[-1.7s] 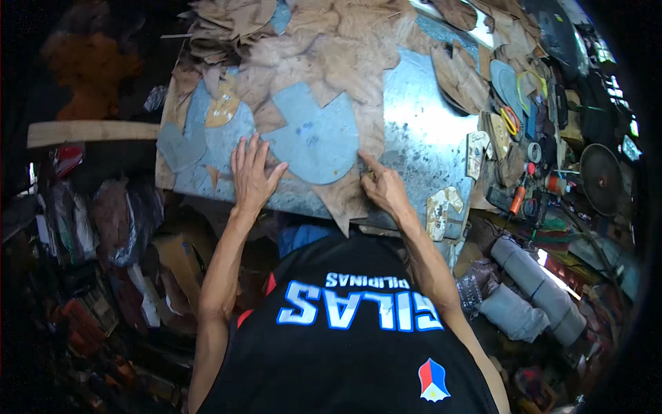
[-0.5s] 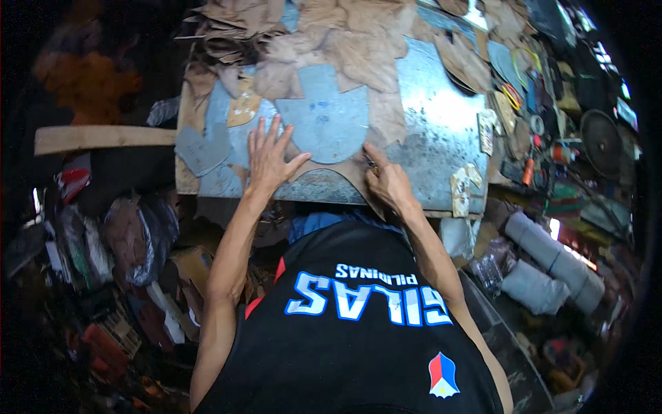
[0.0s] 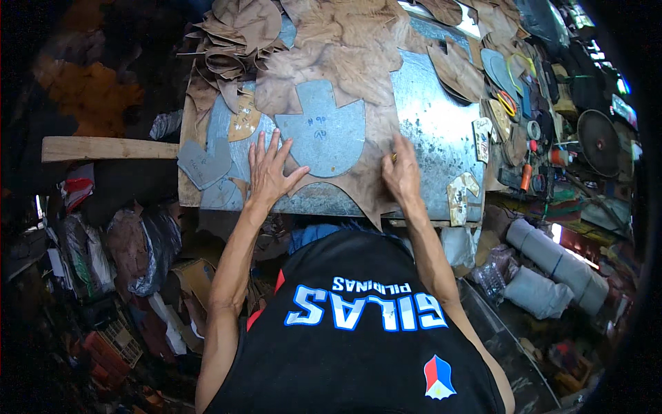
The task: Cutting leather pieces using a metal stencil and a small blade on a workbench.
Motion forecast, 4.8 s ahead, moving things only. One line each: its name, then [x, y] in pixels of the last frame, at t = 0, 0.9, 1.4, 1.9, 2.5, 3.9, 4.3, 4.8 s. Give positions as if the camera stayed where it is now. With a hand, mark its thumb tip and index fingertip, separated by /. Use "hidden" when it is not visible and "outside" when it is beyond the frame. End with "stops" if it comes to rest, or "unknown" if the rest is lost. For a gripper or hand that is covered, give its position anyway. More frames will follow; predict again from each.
blue-gray metal stencil with rounded end and tab: [324, 132] [347, 127] [373, 155] [365, 138] [352, 142] [368, 135] stops
small cutting blade with yellowish handle: [393, 157] [424, 137] [415, 166] [395, 185] [362, 206] hidden hidden hidden
left hand: [305, 170]/[288, 140] [327, 153]/[308, 123] [343, 166]/[351, 124] [335, 165]/[326, 131] [331, 162]/[315, 135] [337, 179]/[335, 150] [339, 178]/[339, 152] [341, 179]/[342, 153]
right hand: [387, 153]/[392, 133] [419, 139]/[420, 131] [411, 164]/[413, 146] [393, 188]/[398, 168] [366, 209]/[364, 191] [402, 181]/[405, 169] stops

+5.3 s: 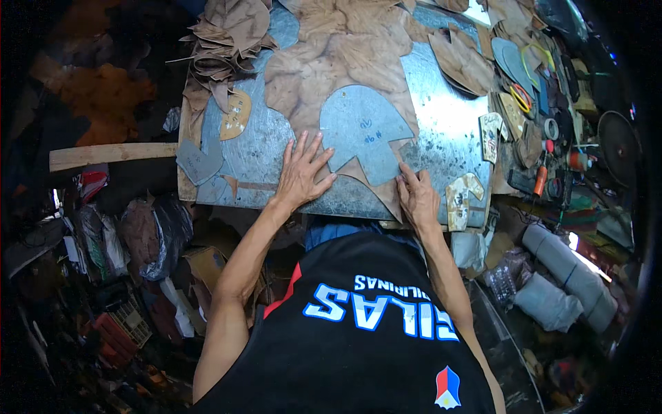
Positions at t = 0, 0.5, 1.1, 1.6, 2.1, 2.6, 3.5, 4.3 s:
blue-gray metal stencil with rounded end and tab: [362, 129] [363, 129] [353, 128] [378, 160] [386, 174] [380, 198] [346, 137] [326, 110]
small cutting blade with yellowish handle: hidden hidden hidden hidden hidden [426, 176] [400, 143] [377, 118]
left hand: [333, 176]/[331, 151] [334, 178]/[332, 152] [326, 179]/[322, 154] [362, 162]/[356, 138] [367, 146]/[370, 129] [324, 111]/[316, 88] [319, 168]/[300, 140] [299, 144]/[281, 113]
right hand: [400, 180]/[402, 165] [402, 178]/[404, 163] [396, 178]/[395, 162] [373, 219]/[369, 203] [378, 207]/[378, 186] [415, 181]/[423, 175] [391, 143]/[396, 127] [366, 122]/[373, 99]

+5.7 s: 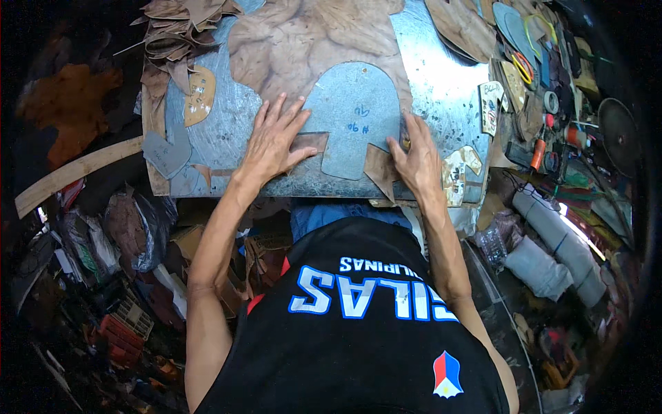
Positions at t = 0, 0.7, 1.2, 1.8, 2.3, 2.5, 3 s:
blue-gray metal stencil with rounded end and tab: [354, 114] [353, 104] [349, 99] [346, 99] [347, 99] [343, 98] [353, 98]
small cutting blade with yellowish handle: [405, 140] hidden hidden hidden hidden hidden [487, 171]
left hand: [312, 144]/[307, 107] [316, 155]/[312, 142] [309, 155]/[307, 141] [307, 155]/[304, 141] [306, 155]/[304, 143] [305, 154]/[303, 140] [345, 153]/[353, 136]
right hand: [395, 138]/[409, 111] [399, 122]/[400, 99] [406, 109]/[401, 92] [407, 107]/[398, 93] [407, 107]/[398, 94] [406, 107]/[397, 92] [485, 172]/[489, 160]

